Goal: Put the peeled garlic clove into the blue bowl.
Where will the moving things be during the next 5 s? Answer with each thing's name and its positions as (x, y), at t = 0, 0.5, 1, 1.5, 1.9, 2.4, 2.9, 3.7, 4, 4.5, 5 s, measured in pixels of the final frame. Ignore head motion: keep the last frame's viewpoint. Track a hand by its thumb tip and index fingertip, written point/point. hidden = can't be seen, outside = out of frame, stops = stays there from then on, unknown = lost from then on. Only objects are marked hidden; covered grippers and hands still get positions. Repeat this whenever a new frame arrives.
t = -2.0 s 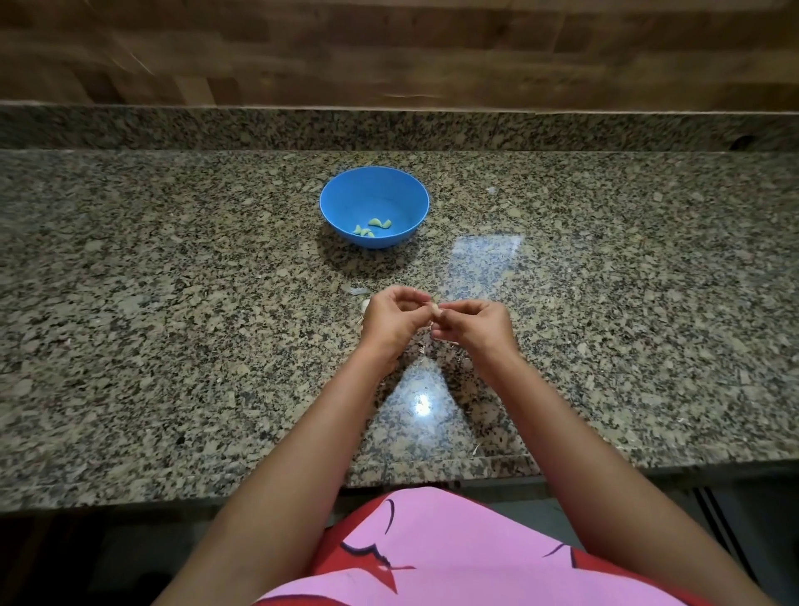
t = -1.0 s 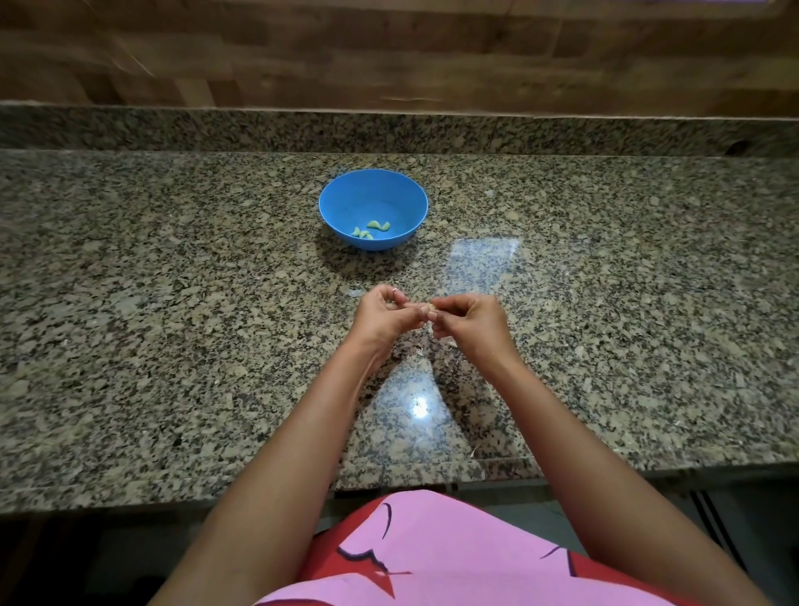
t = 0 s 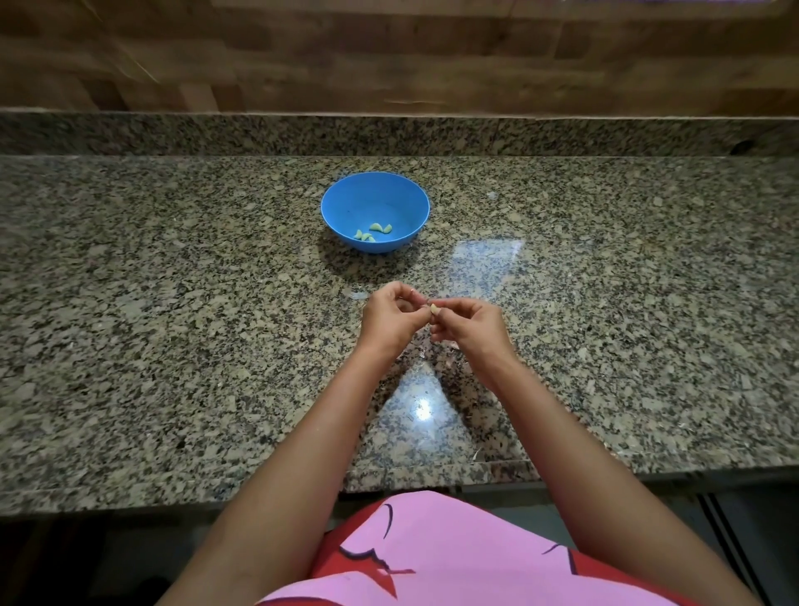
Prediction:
left hand: (435, 309)/(423, 303) (438, 309)/(436, 303) (436, 308)/(432, 305) (444, 310)/(436, 307) (430, 308)/(429, 308) (441, 316)/(436, 306) (439, 317)/(438, 310) (422, 315)/(423, 307) (431, 315)/(428, 313) (429, 315)/(433, 320) (416, 327)/(420, 323)
right hand: (433, 313)/(428, 310) (436, 315)/(428, 310) (433, 313)/(428, 309) (440, 312)/(430, 310) (437, 311)/(429, 305) (441, 313)/(440, 307) (440, 313)/(439, 311) (441, 313)/(433, 308) (437, 318)/(430, 312) (432, 323)/(426, 320) (447, 321)/(446, 319)

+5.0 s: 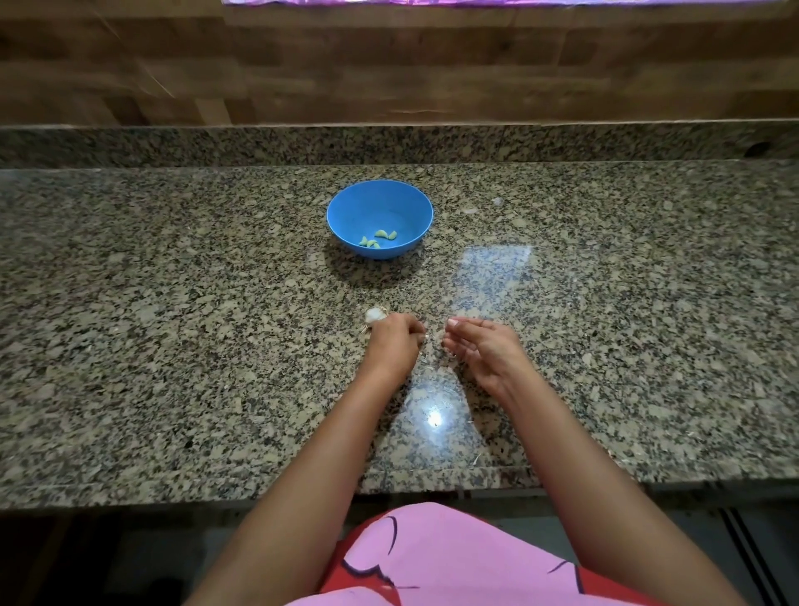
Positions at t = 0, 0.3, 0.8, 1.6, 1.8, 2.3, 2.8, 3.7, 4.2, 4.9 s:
bunch of papery garlic skins: hidden hidden (347, 312) (352, 366) (351, 380) (412, 365) (484, 315) (497, 263) (482, 275) (462, 290)
left hand: (419, 331)/(423, 328) (407, 334)/(417, 328) (329, 316)/(343, 303) (327, 341)/(336, 328) (324, 347)/(334, 334) (355, 378)/(354, 357) (478, 340)/(432, 303) (469, 281)/(471, 277) (454, 214)/(454, 212) (444, 297)/(444, 289)
right hand: (448, 326)/(448, 323) (432, 325)/(433, 319) (353, 317)/(345, 314) (351, 370)/(348, 362) (351, 383)/(348, 371) (417, 365)/(409, 364) (487, 309)/(479, 307) (495, 262)/(492, 259) (471, 201)/(489, 197) (471, 289)/(458, 286)

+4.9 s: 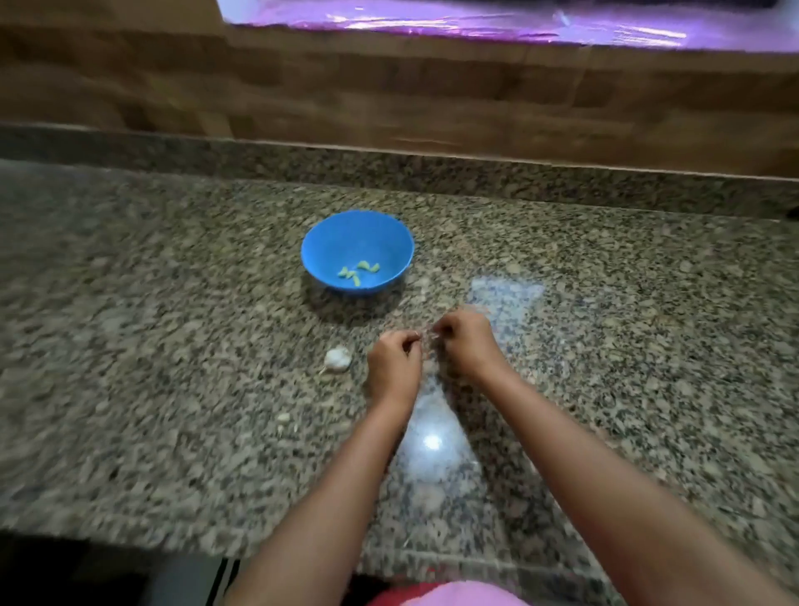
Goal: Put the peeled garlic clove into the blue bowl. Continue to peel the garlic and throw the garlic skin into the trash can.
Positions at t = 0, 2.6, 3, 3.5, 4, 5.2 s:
small garlic clove: (283, 417) hidden hidden hidden hidden (364, 261)
bunch of papery garlic skins: (437, 335) outside hidden hidden hidden hidden
left hand: (414, 342)/(417, 332) outside outside (157, 360)/(178, 358) (292, 404)/(291, 382) (359, 255)/(359, 252)
right hand: (447, 336)/(434, 329) outside outside (172, 366)/(163, 363) (323, 373)/(317, 370) (375, 272)/(371, 265)

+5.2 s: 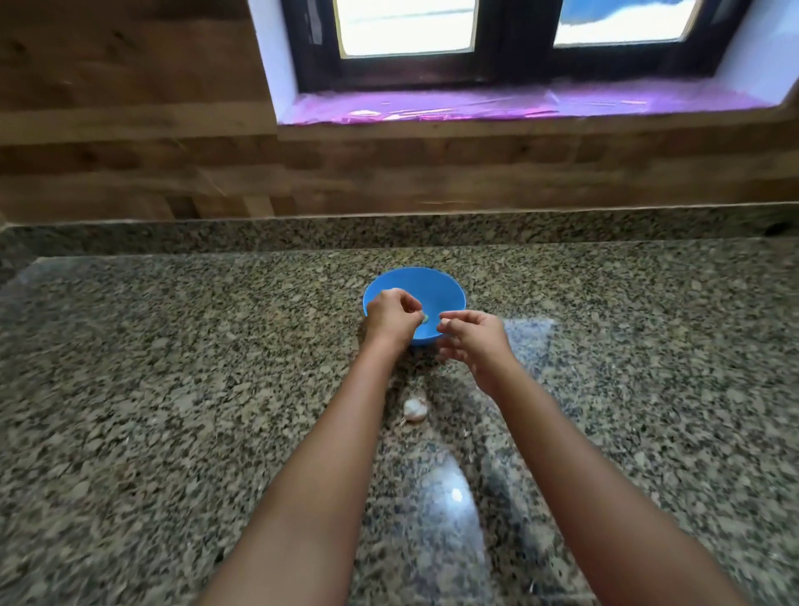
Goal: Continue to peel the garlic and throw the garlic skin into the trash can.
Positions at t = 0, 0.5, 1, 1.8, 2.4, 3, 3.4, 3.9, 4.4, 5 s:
small garlic clove: (423, 317) (425, 327) (426, 337) hidden hidden hidden hidden hidden hidden hidden
garlic clove with pinkish skin: hidden hidden hidden hidden hidden hidden (427, 406) (438, 412) (458, 425) (495, 410)
left hand: (419, 313)/(416, 310) (421, 315)/(423, 310) (408, 337)/(411, 329) (422, 418)/(413, 405) (422, 410)/(422, 399) (426, 411)/(433, 400) (422, 413)/(423, 396) (417, 414)/(398, 389) (454, 422)/(460, 422) (497, 413)/(492, 421)
right hand: (441, 327)/(439, 320) (449, 312)/(447, 307) (453, 346)/(449, 340) (424, 413)/(428, 403) (420, 417)/(421, 413) (416, 414)/(424, 412) (425, 405)/(419, 410) (437, 417)/(436, 418) (458, 430)/(462, 422) (498, 414)/(492, 410)

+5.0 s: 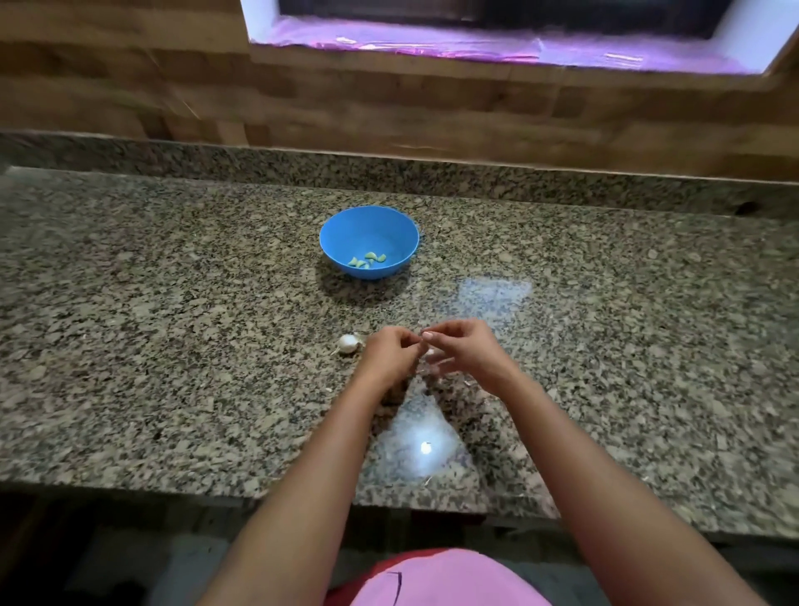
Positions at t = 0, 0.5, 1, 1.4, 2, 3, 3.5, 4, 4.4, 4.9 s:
garlic clove with pinkish skin: (424, 337) (439, 341) (437, 365) (436, 372) hidden (426, 348) (417, 350) stops
left hand: (427, 341)/(423, 349) (411, 347)/(416, 339) (408, 369)/(415, 347) (410, 371)/(415, 346) (409, 371)/(415, 345) (426, 342)/(422, 358) (416, 345)/(422, 359) (418, 334)/(423, 355) stops
right hand: (424, 339)/(422, 337) (440, 341)/(437, 343) (436, 366)/(436, 361) (442, 368)/(436, 370) (438, 369)/(426, 367) (431, 350)/(429, 354) (418, 352)/(416, 358) (429, 353)/(421, 354) (417, 353)/(418, 360) (423, 354)/(414, 359)

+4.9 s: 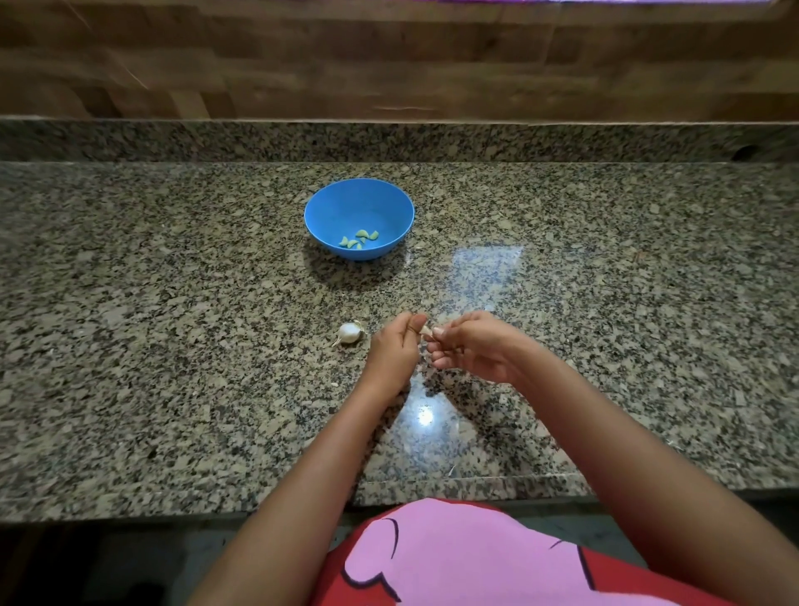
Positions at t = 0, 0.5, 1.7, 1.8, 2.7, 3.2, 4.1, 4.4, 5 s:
left hand: (420, 315)/(423, 338) (425, 311)/(429, 332) (427, 344)/(426, 336) (435, 347)/(434, 336) (421, 339)/(426, 328) (423, 333)/(427, 330) (424, 324)/(425, 321) (420, 324)/(420, 323) (416, 340)/(420, 335)
right hand: (434, 337)/(425, 343) (430, 334)/(429, 340) (437, 342)/(436, 347) (433, 341)/(433, 348) (432, 342)/(438, 341) (428, 334)/(430, 335) (424, 327)/(426, 324) (428, 330)/(429, 322) (437, 335)/(435, 324)

